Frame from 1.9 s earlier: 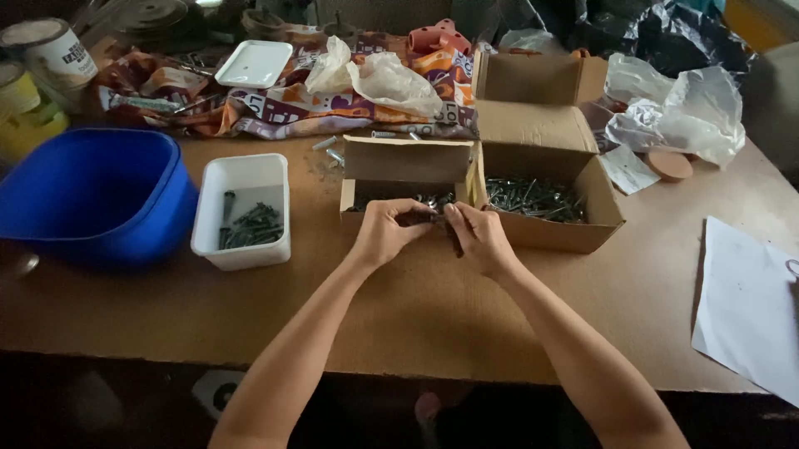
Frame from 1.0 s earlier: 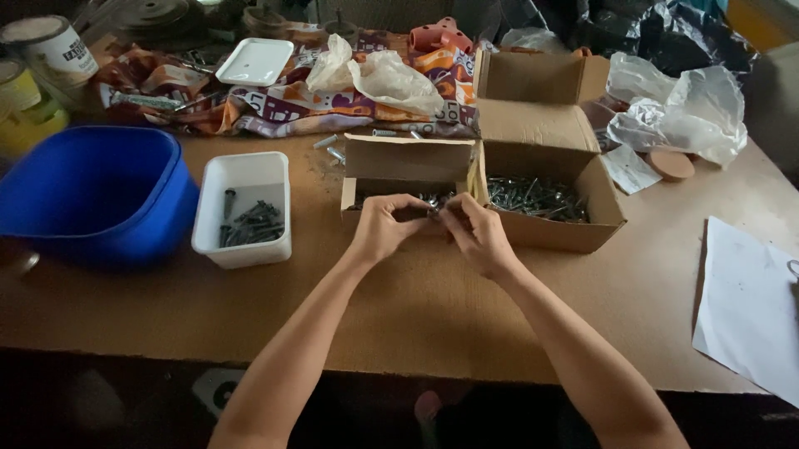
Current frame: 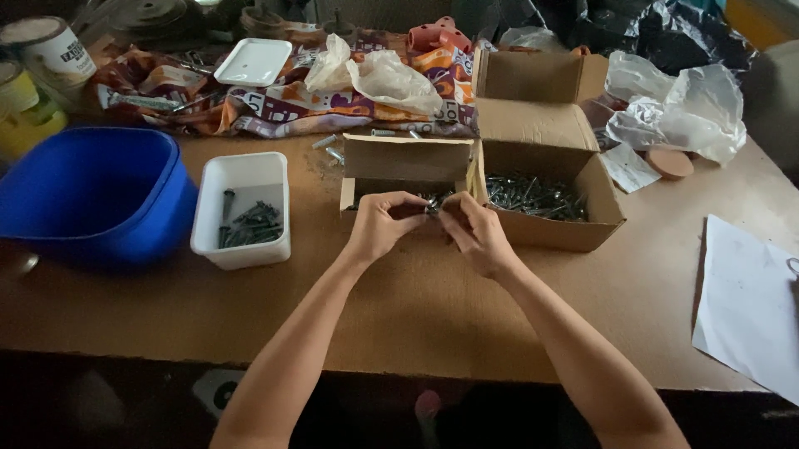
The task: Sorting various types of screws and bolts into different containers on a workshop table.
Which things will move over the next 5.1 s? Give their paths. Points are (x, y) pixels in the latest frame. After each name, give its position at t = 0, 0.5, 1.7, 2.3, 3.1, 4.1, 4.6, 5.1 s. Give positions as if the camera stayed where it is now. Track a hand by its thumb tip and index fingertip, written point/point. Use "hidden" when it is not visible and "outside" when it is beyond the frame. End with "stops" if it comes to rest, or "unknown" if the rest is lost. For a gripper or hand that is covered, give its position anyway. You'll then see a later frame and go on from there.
right hand: (440, 215)/(439, 218) (444, 213)/(442, 227) (444, 213)/(440, 221) (447, 216)/(442, 233) (442, 216)/(438, 225) (443, 217)/(439, 229) (439, 222)/(435, 226) (439, 218)/(437, 234)

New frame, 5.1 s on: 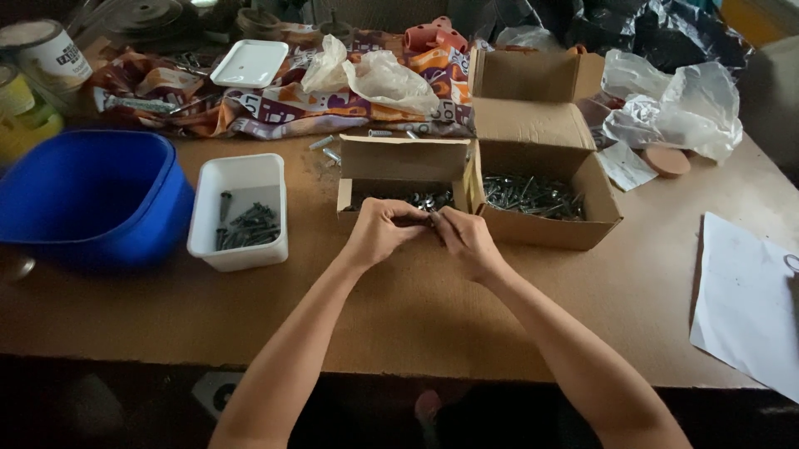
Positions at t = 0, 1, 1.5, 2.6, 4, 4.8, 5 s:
metal bolt with nut: (422, 221) (421, 215) (421, 219) (420, 212) (236, 208) hidden hidden
left hand: (430, 231)/(436, 216) (430, 221)/(435, 205) (429, 228)/(436, 215) (427, 221)/(432, 208) (241, 211)/(235, 201) (384, 202)/(388, 206) (383, 198)/(384, 208)
right hand: (437, 218)/(435, 234) (439, 214)/(433, 219) (441, 214)/(436, 233) (440, 218)/(438, 220) (521, 205)/(540, 188) (533, 212)/(523, 207) (534, 204)/(527, 191)

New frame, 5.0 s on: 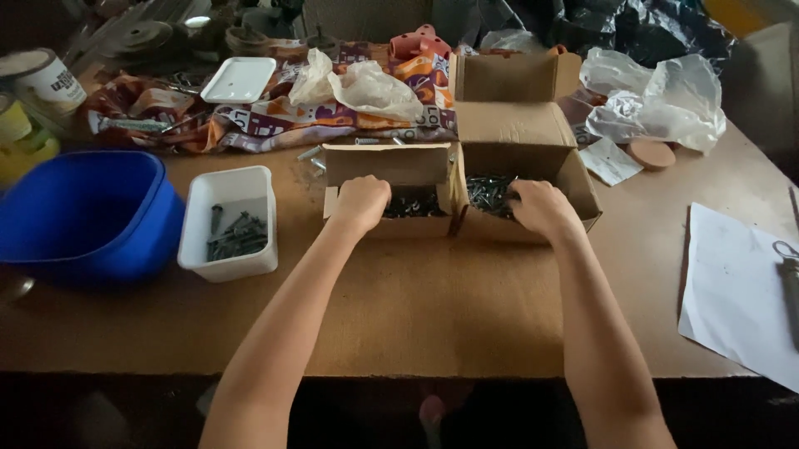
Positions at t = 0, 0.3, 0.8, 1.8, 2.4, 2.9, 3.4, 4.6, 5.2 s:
long metal bolt: hidden (505, 167) (455, 188) (420, 206) (418, 207) (418, 200) (415, 203) (416, 204) (413, 209)
small metal nut: hidden hidden (379, 195) (407, 205) stops
left hand: (370, 204)/(371, 215) (378, 205)/(380, 206) (377, 191)/(378, 188) (411, 210)/(411, 201) (412, 208)/(412, 200) (408, 203)/(407, 196) (405, 203)/(402, 196) (405, 205)/(404, 199) (409, 207)/(409, 200)
right hand: (516, 204)/(511, 191) (508, 174)/(515, 172) (442, 194)/(448, 182) (426, 209)/(425, 203) (421, 212)/(422, 204) (430, 204)/(435, 188) (425, 205)/(426, 195) (421, 209)/(427, 204) (422, 211)/(421, 203)

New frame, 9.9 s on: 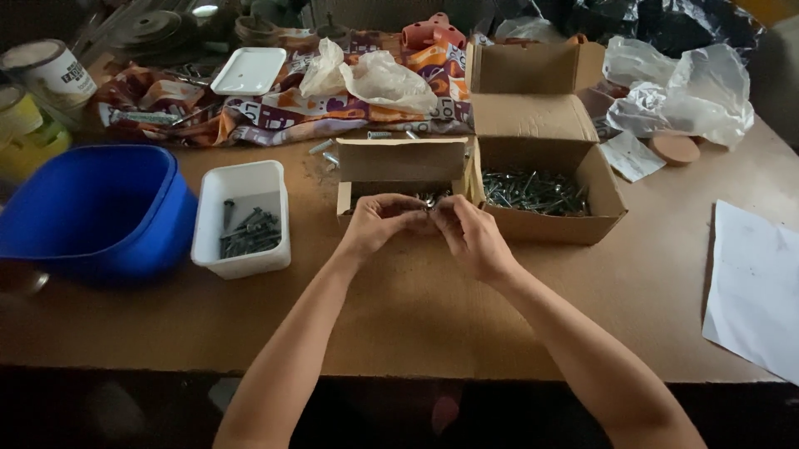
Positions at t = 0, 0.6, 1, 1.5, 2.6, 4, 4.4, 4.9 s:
right hand: (438, 213)/(437, 210) (443, 212)/(444, 225) (439, 213)/(438, 219) (438, 211)/(436, 220) (432, 218)/(431, 224) (440, 211)/(438, 222) stops

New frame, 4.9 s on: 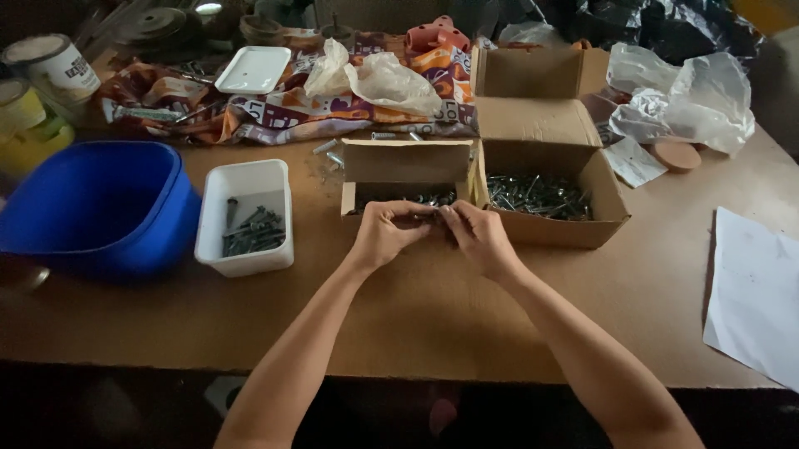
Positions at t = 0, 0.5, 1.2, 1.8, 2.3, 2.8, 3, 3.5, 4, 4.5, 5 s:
long metal bolt: (429, 218) (426, 214) (429, 219) (427, 218) (425, 215) (423, 216) (426, 211) (417, 191) hidden hidden hidden
small metal nut: (432, 218) (431, 213) (433, 218) (431, 217) (431, 213) (430, 213) (431, 208) (422, 185) hidden hidden hidden
left hand: (435, 230)/(439, 210) (431, 226)/(438, 202) (428, 228)/(439, 203) (426, 230)/(440, 203) (423, 228)/(440, 199) (419, 222)/(434, 215) (420, 220)/(433, 214) (415, 203)/(414, 196) (281, 202)/(279, 198) (265, 231)/(267, 230) (268, 232)/(266, 231)
right hand: (446, 213)/(443, 225) (437, 220)/(439, 218) (440, 223)/(446, 238) (442, 225)/(441, 233) (441, 226)/(441, 226) (442, 212)/(443, 223) (445, 214)/(439, 204) (454, 231)/(443, 195) (492, 179)/(497, 168) (528, 203)/(536, 184) (535, 209)/(530, 198)

